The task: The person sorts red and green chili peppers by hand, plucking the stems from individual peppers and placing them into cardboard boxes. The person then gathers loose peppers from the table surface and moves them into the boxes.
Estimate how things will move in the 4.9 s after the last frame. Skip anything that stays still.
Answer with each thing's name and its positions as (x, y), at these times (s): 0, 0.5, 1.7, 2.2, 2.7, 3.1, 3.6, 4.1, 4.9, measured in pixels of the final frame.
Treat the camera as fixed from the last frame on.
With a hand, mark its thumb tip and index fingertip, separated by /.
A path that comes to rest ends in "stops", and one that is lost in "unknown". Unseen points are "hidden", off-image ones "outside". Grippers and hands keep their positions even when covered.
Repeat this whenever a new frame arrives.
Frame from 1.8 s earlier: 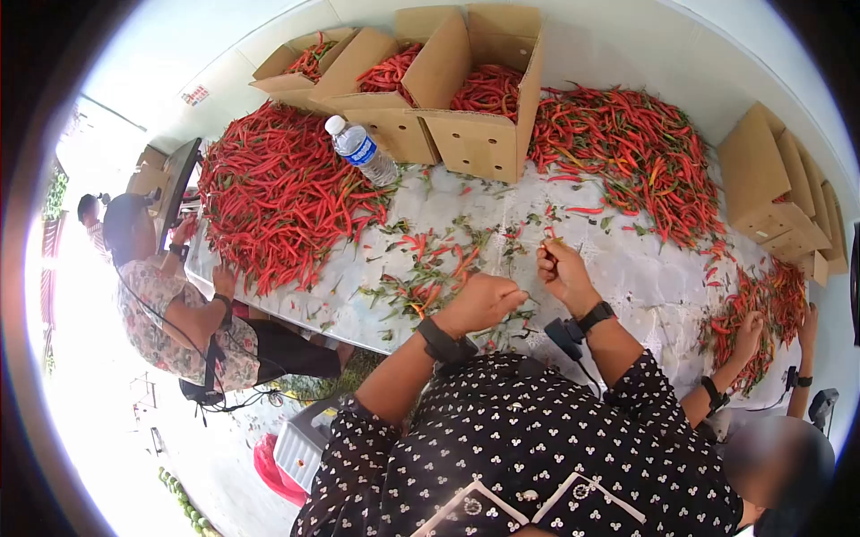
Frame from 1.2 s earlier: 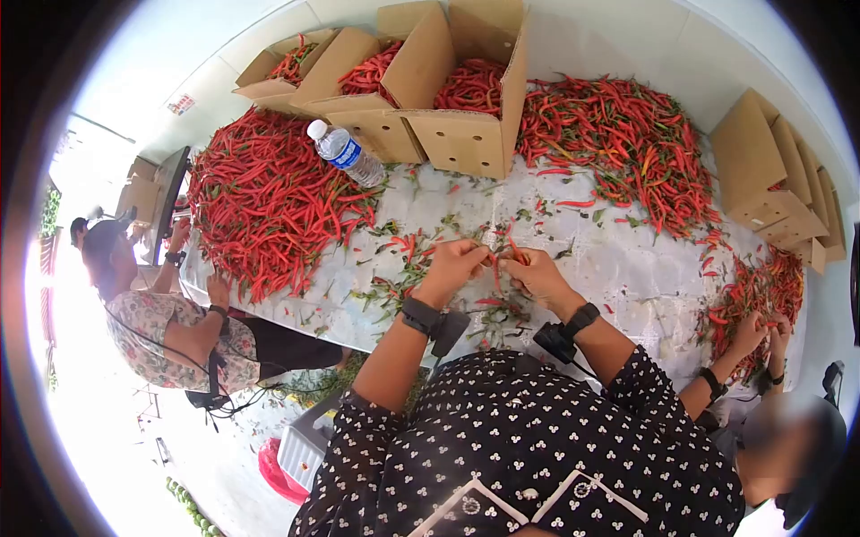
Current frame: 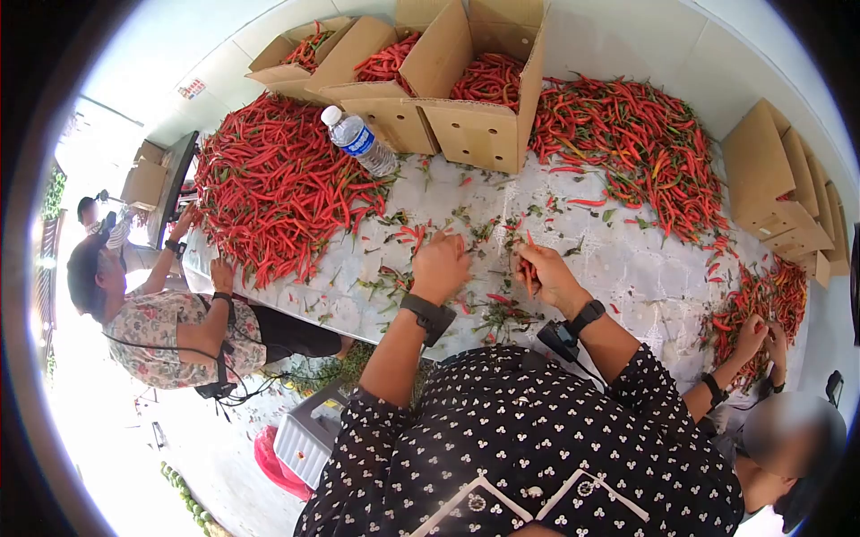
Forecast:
handful of red chilies: (528, 270) (520, 265) (535, 278) (521, 280) (531, 281) (512, 276) (513, 286) (521, 281) (496, 282)
left hand: (464, 255)/(455, 251) (496, 277)/(491, 266) (494, 298)/(493, 290) (496, 282)/(494, 285) (418, 242)/(410, 240) (489, 272)/(483, 268) (426, 246)/(424, 243) (463, 283)/(462, 276) (462, 260)/(456, 262)
right hand: (519, 246)/(516, 258) (510, 247)/(509, 256) (534, 256)/(524, 262) (505, 275)/(501, 269) (529, 262)/(521, 265) (502, 254)/(502, 260) (504, 260)/(504, 268) (515, 256)/(511, 269) (474, 267)/(477, 273)

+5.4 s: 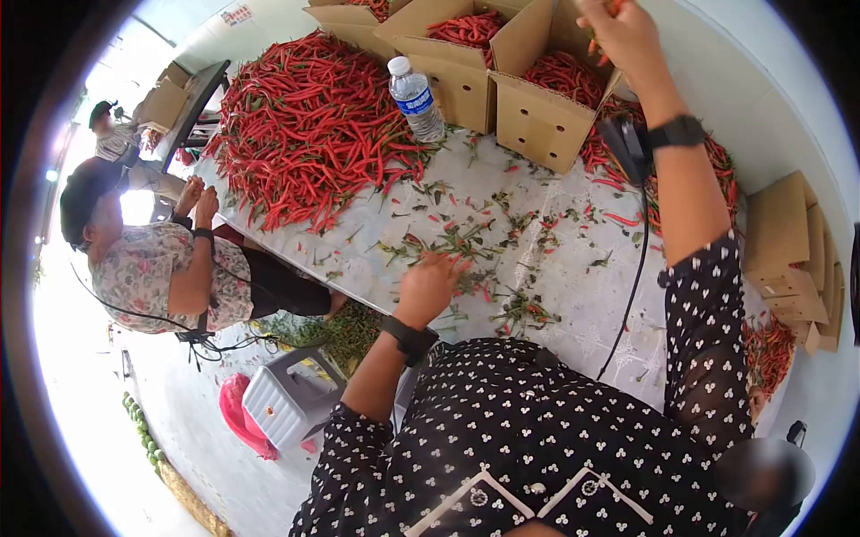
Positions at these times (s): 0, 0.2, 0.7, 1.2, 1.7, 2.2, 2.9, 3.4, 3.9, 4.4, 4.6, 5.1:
small bunch of red chilies: hidden (457, 249) (490, 261) (491, 286) (494, 292) (502, 292) (598, 240) (507, 277) (536, 297) (477, 346) (460, 331) (441, 333)
pile of plucked green stems: (481, 262) (481, 262) (481, 262) (481, 262) (481, 262) (481, 262) (481, 262) (484, 288) (502, 301) (432, 373) hidden hidden
left hand: (453, 279)/(444, 275) (457, 268)/(454, 266) (484, 267)/(481, 265) (441, 256)/(432, 261) (456, 289)/(446, 288) (494, 283)/(484, 283) (418, 189)/(410, 171) (453, 268)/(457, 252) (487, 278)/(487, 250) (429, 334)/(435, 324) (415, 325)/(421, 310) (418, 327)/(425, 311)
right hand: outside/(585, 7) (555, 76)/(559, 65) (496, 267)/(497, 263) (492, 282)/(498, 284) (494, 291)/(488, 295) (495, 293)/(499, 289) (597, 233)/(591, 222) (511, 281)/(495, 268) (534, 306)/(531, 285) (473, 354)/(467, 343) (450, 339)/(442, 334) (435, 333)/(440, 327)

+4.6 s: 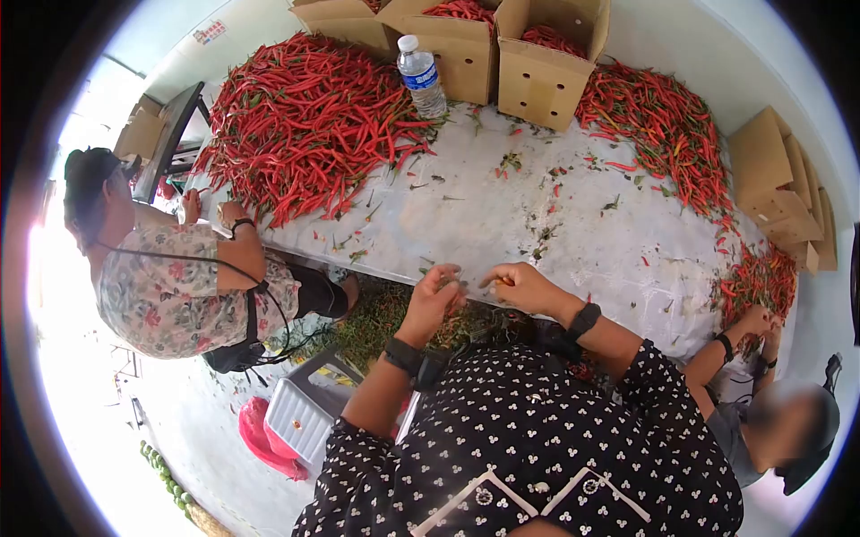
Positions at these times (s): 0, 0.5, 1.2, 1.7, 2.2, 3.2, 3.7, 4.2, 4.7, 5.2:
small bunch of red chilies: (501, 282) (485, 285) (483, 290) (524, 267) (571, 263) (641, 383) hidden hidden hidden hidden
short orange-red chili: hidden hidden hidden hidden hidden hidden hidden (621, 213) (543, 8) hidden
left hand: (455, 283)/(458, 270) (462, 281)/(465, 266) (468, 282)/(469, 286) (442, 272)/(441, 278) (540, 247)/(540, 242) (520, 234)/(526, 212) (515, 257)/(521, 239) (613, 245)/(614, 225) (544, 27)/(535, 28) (597, 35)/(588, 22)
right hand: (493, 291)/(483, 289) (480, 284)/(481, 281) (479, 297)/(480, 294) (520, 259)/(508, 266) (566, 248)/(561, 264) (644, 376)/(638, 370) (645, 361)/(642, 354) (617, 216)/(612, 206) (687, 202)/(672, 199) (746, 170)/(744, 165)

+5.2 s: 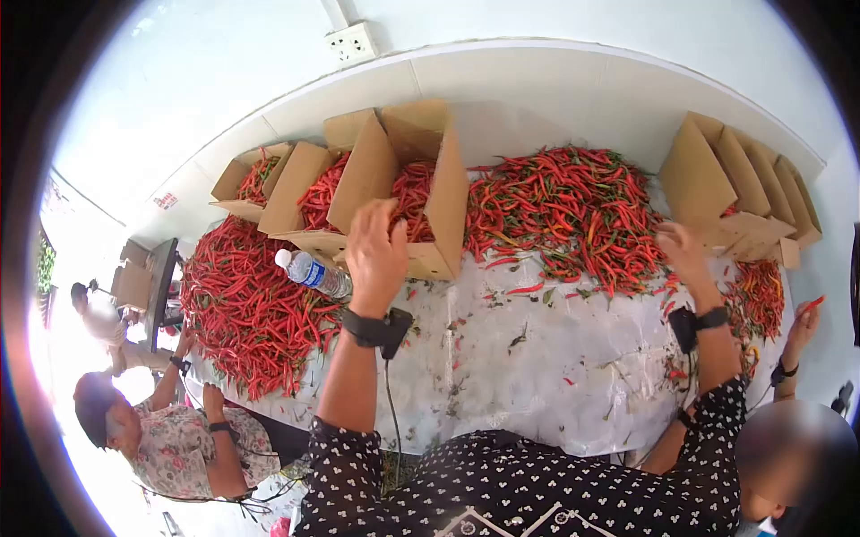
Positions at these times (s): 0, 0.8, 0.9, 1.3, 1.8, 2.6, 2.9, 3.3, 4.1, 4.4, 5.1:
tall open cardboard box of red chilies: (417, 199) (412, 222) (421, 225) (441, 211) (419, 218) (536, 206) (570, 204) (580, 207) (553, 207) (554, 206) (472, 170)
heap of mixed red and green chilies: (551, 211) (551, 211) (551, 211) (551, 211) (551, 211) (551, 211) (551, 211) (551, 211) (551, 211) (514, 310) (494, 302)
left hand: (396, 217)/(386, 204) (324, 277)/(314, 268) (314, 281)/(315, 263) (388, 274)/(395, 270) (380, 258)/(383, 249) (423, 236)/(410, 225) (434, 197)/(423, 184) (449, 194)/(438, 185) (447, 257)/(433, 238) (495, 309)/(494, 300) (420, 262)/(445, 249)
right hand: (661, 238)/(661, 228) (499, 227)/(495, 207) (514, 243)/(509, 221) (523, 159)/(526, 157) (375, 274)/(369, 226) (630, 264)/(622, 246) (670, 288)/(660, 271) (665, 279)/(666, 274) (639, 279)/(640, 264) (641, 277)/(640, 261) (520, 230)/(496, 206)

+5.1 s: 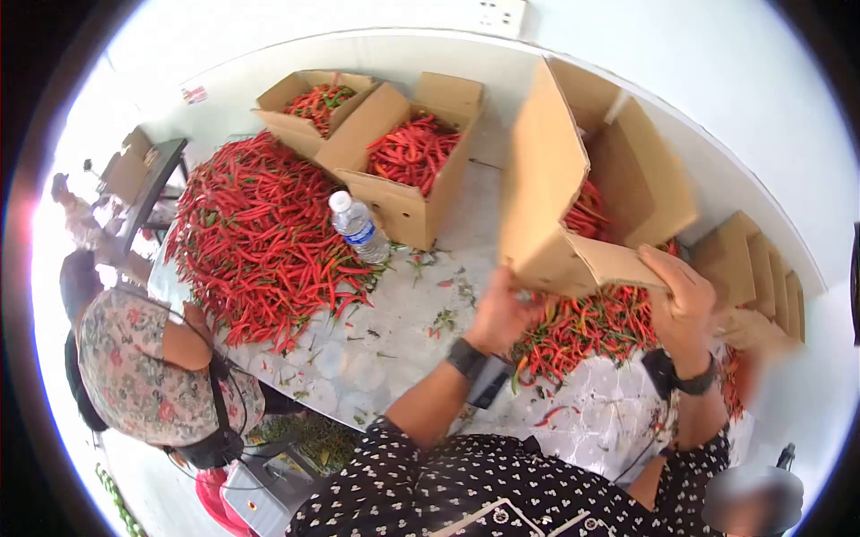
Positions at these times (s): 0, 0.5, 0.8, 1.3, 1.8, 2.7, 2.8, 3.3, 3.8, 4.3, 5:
tall open cardboard box of red chilies: (585, 195) (526, 215) (566, 219) (524, 205) (495, 198) stops
heap of mixed red and green chilies: (585, 329) (585, 329) (585, 329) (585, 329) (592, 312) (543, 346) (537, 347) (523, 348) (492, 344) (494, 363) (483, 361)
left hand: (504, 262)/(528, 257) (470, 277)/(489, 282) (500, 264)/(517, 265) (462, 262)/(481, 260) (539, 368)/(538, 313) (461, 383)/(479, 358) (451, 392)/(461, 361) (444, 364)/(458, 334) (504, 395)/(522, 368) (431, 377)/(444, 371) (425, 369)/(441, 356)
right hand: (652, 281)/(645, 254) (561, 284)/(561, 276) (580, 279)/(580, 267) (555, 280)/(550, 264) (616, 289)/(634, 267) (525, 404)/(526, 372) (530, 424)/(528, 391) (506, 412)/(530, 373) (542, 322)/(563, 287) (547, 392)/(544, 376) (522, 405)/(524, 386)

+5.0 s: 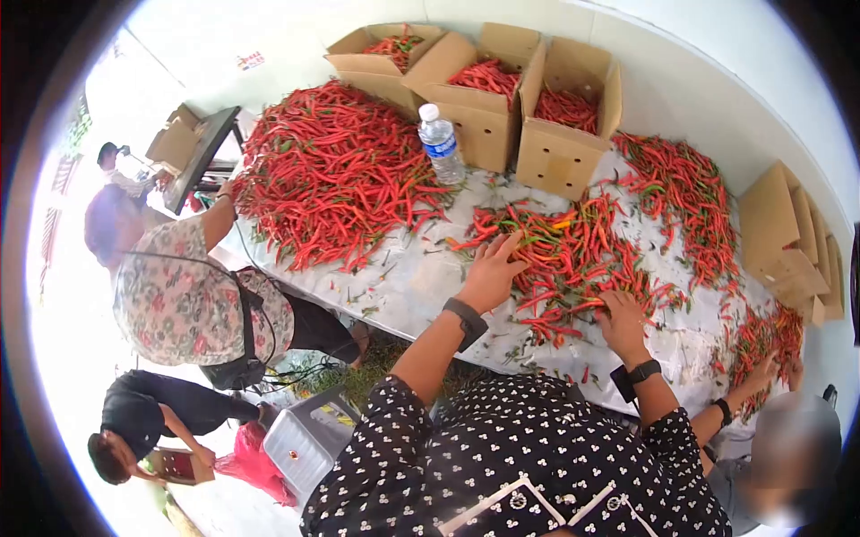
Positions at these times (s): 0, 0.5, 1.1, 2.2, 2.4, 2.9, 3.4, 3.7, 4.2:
heap of mixed red and green chilies: (564, 262) (568, 262) (577, 259) (597, 256) stops
leafy green chili sprig: hidden hidden hidden (616, 285) (577, 283) (417, 299) stops
left hand: (507, 273)/(523, 260) (546, 321)/(549, 291) (529, 286)/(538, 274) (607, 285)/(610, 287) (567, 291)/(568, 285) (533, 312)/(530, 298) (587, 307)/(592, 299) (571, 300)/(578, 293) (555, 283)/(558, 277)
right hand: (598, 318)/(600, 297) (619, 310)/(626, 304) (628, 324)/(632, 313) (626, 304)/(611, 305) (640, 314)/(630, 314) (607, 324)/(616, 320) (645, 305)/(646, 298) (625, 312)/(627, 302) (670, 302)/(666, 296)

